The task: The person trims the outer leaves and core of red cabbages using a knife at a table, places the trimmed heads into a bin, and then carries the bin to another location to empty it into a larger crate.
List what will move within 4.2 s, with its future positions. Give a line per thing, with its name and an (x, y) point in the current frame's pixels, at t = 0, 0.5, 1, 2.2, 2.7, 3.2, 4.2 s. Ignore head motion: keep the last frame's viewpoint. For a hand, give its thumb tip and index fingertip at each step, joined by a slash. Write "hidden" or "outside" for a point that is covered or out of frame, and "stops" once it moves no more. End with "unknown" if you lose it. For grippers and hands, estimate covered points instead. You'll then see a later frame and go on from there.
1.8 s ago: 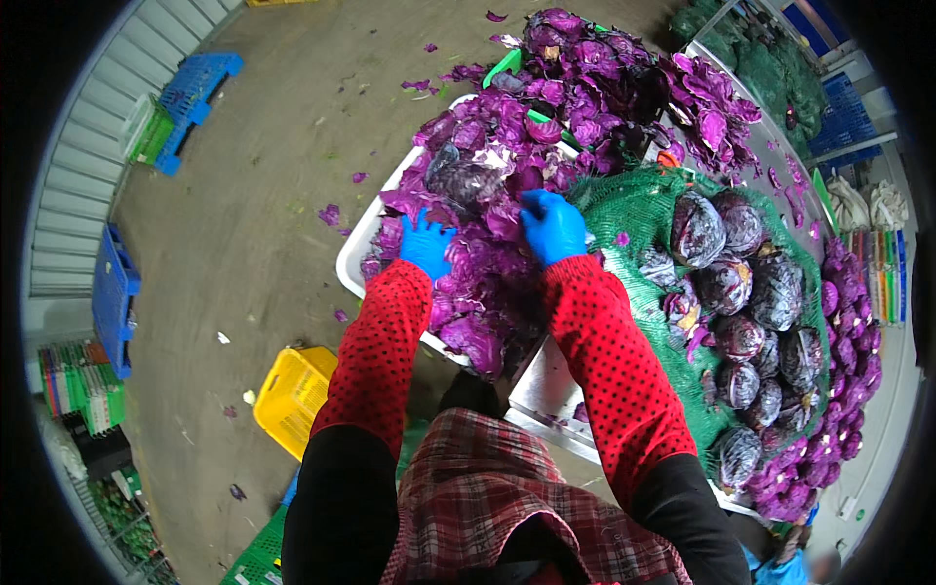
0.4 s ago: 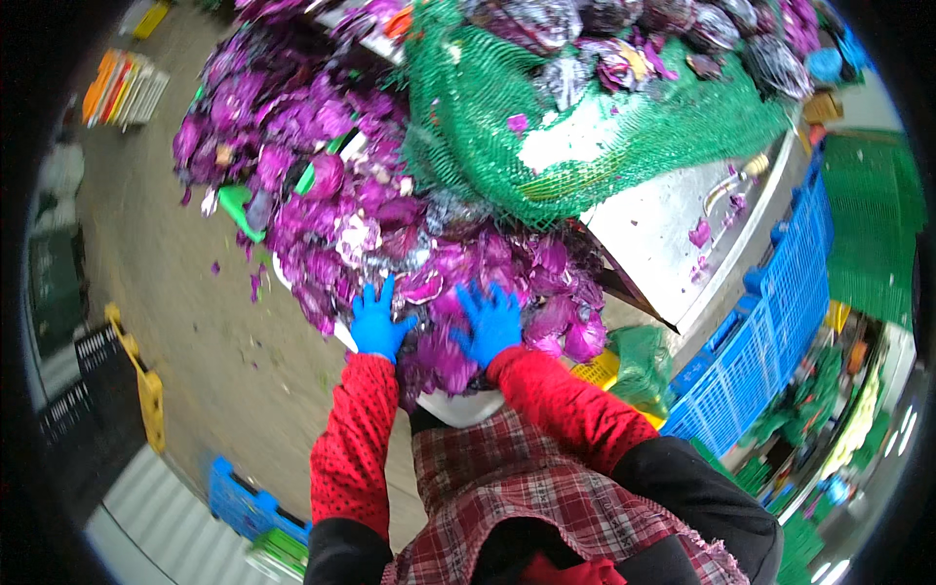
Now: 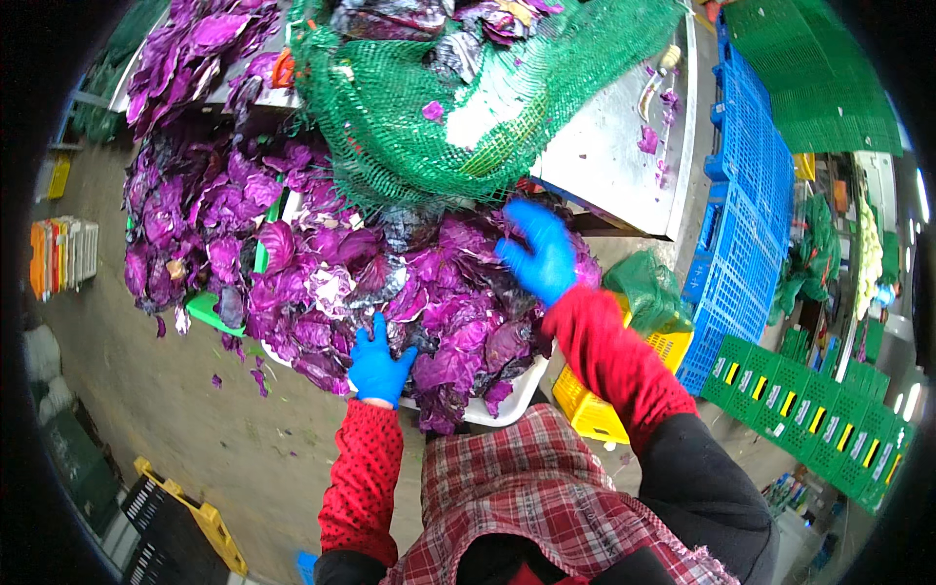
white crate of cabbage leaves: (417, 307) (417, 307) (417, 307) (423, 299) (416, 294) (402, 292) (413, 306)
left hand: (413, 354)/(376, 311) (507, 267)/(480, 208) (481, 278)/(480, 249) (283, 336)/(288, 321) (273, 332)/(286, 321) (276, 357)/(283, 343) (314, 365)/(308, 375)
right hand: (500, 248)/(508, 215) (536, 240)/(535, 236) (530, 308)/(541, 280) (608, 359)/(592, 376) (519, 331)/(507, 343) (557, 345)/(549, 360) (582, 324)/(588, 352)

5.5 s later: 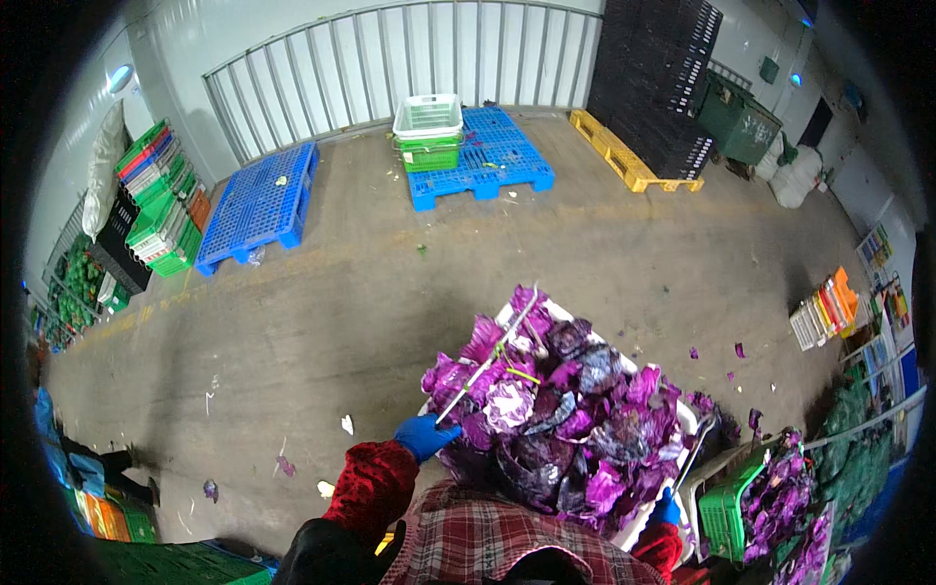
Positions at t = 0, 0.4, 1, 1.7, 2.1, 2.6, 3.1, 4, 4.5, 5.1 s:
white crate of cabbage leaves: (559, 412) (543, 360) (537, 240) (539, 163) (546, 136) (536, 118) (519, 122) (483, 108) (482, 113) (469, 72)
left hand: (459, 435)/(441, 429) (452, 391)/(432, 394) (459, 281)/(445, 291) (480, 189)/(465, 198) (498, 179)/(492, 188) (500, 182)/(498, 193) (484, 152)/(483, 167) (451, 110)/(446, 118) (485, 114)/(477, 112) (567, 176)/(576, 183)
right hand: (671, 486)/(662, 508) (660, 407)/(657, 429) (634, 288)/(633, 304) (621, 223)/(622, 236) (614, 172)/(619, 180) (585, 155)/(588, 166) (556, 156)/(554, 153) (512, 102)/(516, 109) (522, 98)/(525, 102) (499, 118)/(497, 119)

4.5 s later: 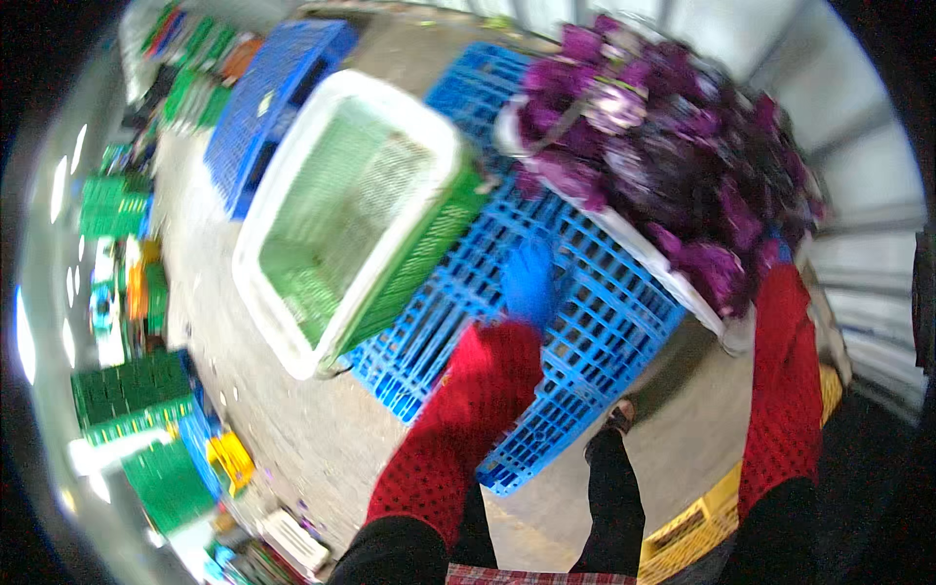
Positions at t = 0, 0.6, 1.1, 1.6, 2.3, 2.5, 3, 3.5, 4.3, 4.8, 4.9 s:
white crate of cabbage leaves: (665, 168) (677, 62) hidden hidden hidden hidden hidden hidden hidden hidden hidden
red crate of cabbage leaves: hidden hidden (275, 561) (275, 561) (275, 561) (275, 561) (275, 561) (275, 561) (281, 545) (245, 531) (243, 527)
left hand: (554, 265)/(538, 242) (493, 510)/(501, 518) (503, 480)/(521, 477) (356, 480)/(371, 477) (280, 504)/(288, 503) (256, 493)/(268, 495) (264, 516)/(273, 515) (226, 527)/(231, 531) (231, 550)/(237, 556) (231, 520)/(234, 516) (236, 511)/(240, 510)
right hand: (767, 249)/(767, 255) (614, 280)/(617, 266) (382, 251)/(396, 248) (276, 309)/(279, 303) (226, 365)/(230, 355) (213, 385)/(215, 376) (221, 423)/(223, 416) (203, 441)/(205, 440) (278, 526)/(281, 524) (246, 509)/(247, 505) (237, 496)/(237, 492)

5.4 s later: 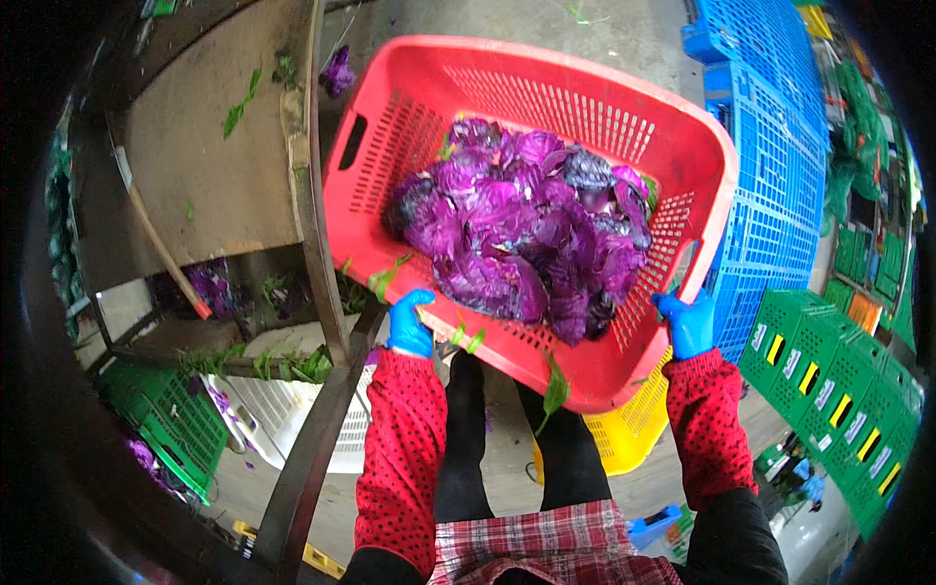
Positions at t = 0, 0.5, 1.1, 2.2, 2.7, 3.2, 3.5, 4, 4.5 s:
red crate of cabbage leaves: (526, 219) (665, 470) (611, 540) (307, 424) (297, 408) (321, 405) (326, 474) stops
yellow plastic crate: (626, 424) (626, 424) (626, 424) (626, 424) (626, 424) (626, 424) (626, 424) (635, 335) (641, 331)
empty green mesh bag: (624, 308) (624, 308) (624, 308) (624, 308) (624, 308) (624, 308) (624, 308) (624, 308) (616, 213)
left hand: (428, 295)/(429, 280) (531, 493)/(536, 484) (544, 559)/(548, 553) (318, 483)/(316, 473) (289, 471)/(293, 468) (299, 482)/(302, 477) (355, 523)/(316, 525) (629, 319)/(672, 270) (592, 219)/(578, 211)
right hand: (660, 296)/(664, 286) (756, 529)/(764, 531) (744, 495)/(749, 491) (447, 422)/(446, 404) (434, 428)/(436, 415) (437, 456)/(450, 436) (510, 438)/(514, 423) (624, 412)/(621, 417) (653, 418)/(652, 421)

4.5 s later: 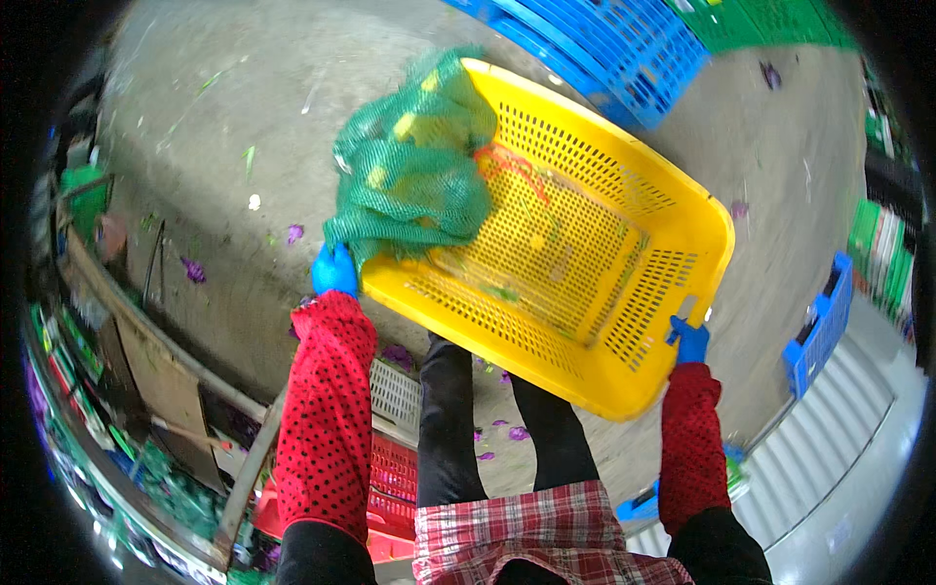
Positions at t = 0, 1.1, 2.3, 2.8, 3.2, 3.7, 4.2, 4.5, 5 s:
yellow plastic crate: (548, 241) (281, 271) (240, 422) (240, 422) hidden hidden hidden hidden hidden
empty green mesh bag: (409, 168) (525, 478) (476, 498) outside outside (154, 577) outside hidden hidden
left hand: (340, 242)/(339, 240) (587, 559)/(586, 556) (487, 560)/(488, 543) outside unknown
right hand: (673, 316)/(677, 320) (344, 157)/(353, 153) (410, 486)/(348, 474) outside unknown

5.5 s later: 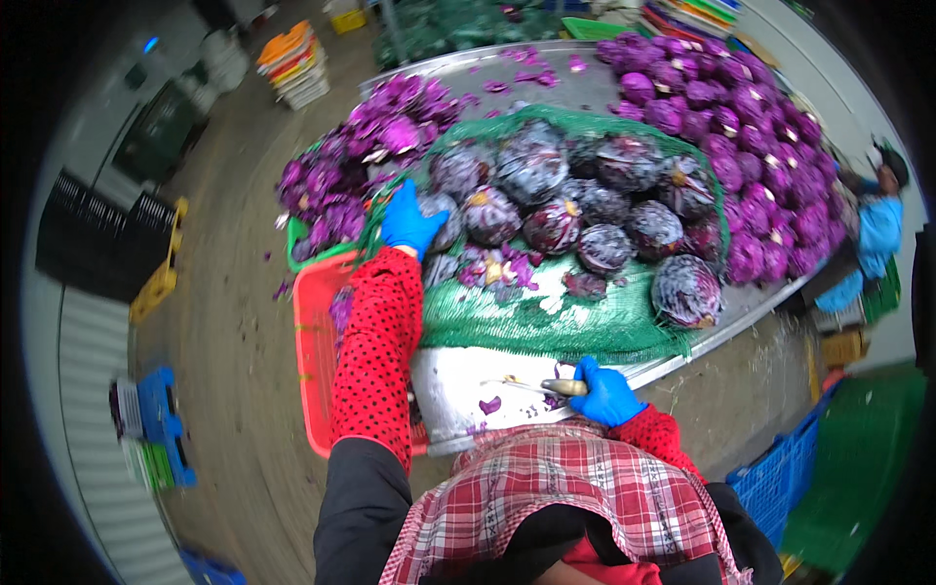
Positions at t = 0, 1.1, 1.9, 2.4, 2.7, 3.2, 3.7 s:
curved knife: (544, 386) (465, 344) (442, 373) (441, 344) (423, 345) (416, 294) (422, 354)
red cabbage head: (433, 222) (432, 367) (410, 362) (410, 362) (404, 370) (400, 374) (417, 364)
left hand: (446, 213)/(407, 181) (444, 392)/(404, 357) (410, 372)/(390, 348) (406, 368)/(391, 350) (392, 378)/(383, 357) (386, 390)/(372, 366) (436, 376)/(392, 349)
right hand: (566, 395)/(580, 381) (475, 371)/(478, 354) (475, 387)/(471, 378) (462, 364)/(462, 352) (436, 360)/(434, 356) (424, 312)/(437, 322) (440, 366)/(437, 330)

